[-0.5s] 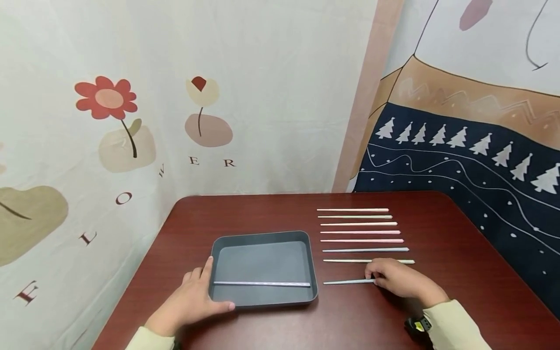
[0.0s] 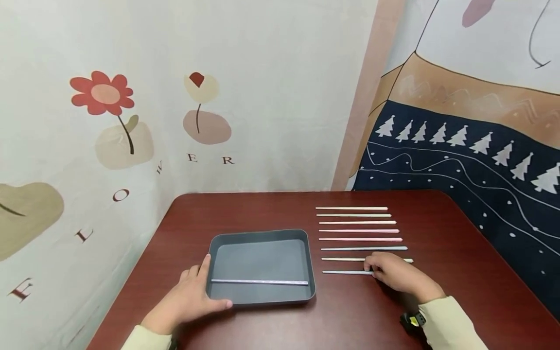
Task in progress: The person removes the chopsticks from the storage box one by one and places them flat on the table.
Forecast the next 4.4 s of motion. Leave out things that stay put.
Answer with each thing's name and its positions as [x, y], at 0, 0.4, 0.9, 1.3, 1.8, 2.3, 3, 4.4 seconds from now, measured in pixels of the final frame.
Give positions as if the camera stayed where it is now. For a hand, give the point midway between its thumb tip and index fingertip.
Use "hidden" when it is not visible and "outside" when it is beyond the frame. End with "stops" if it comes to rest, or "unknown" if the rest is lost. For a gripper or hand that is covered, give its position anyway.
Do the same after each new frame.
lavender chopstick: [260, 282] [260, 282] [260, 282] [260, 282] [260, 282] [260, 282] [260, 282] [259, 255]
gray rectangular storage box: [261, 267] [261, 268] [261, 269] [261, 269] [261, 268] [260, 268] [259, 261] [259, 249]
right hand: [363, 274] [363, 272] [363, 271] [363, 271] [324, 257] [264, 263] [242, 259] [243, 257]

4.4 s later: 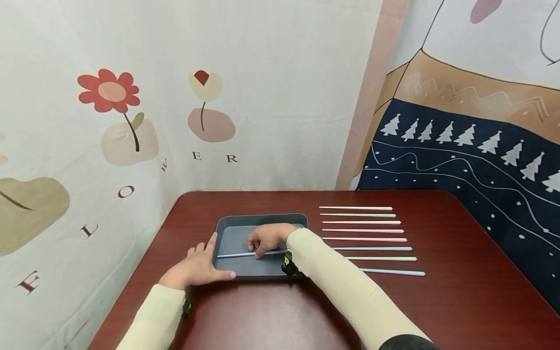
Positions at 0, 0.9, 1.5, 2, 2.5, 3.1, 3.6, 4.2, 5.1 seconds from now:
lavender chopstick: [262, 253] [263, 244] [267, 236] [290, 237] [316, 241] [352, 252] [377, 271] [381, 285] [382, 285]
right hand: [246, 255] [249, 246] [256, 237] [278, 239] [305, 243] [342, 254] [367, 271] [371, 285] [372, 286]

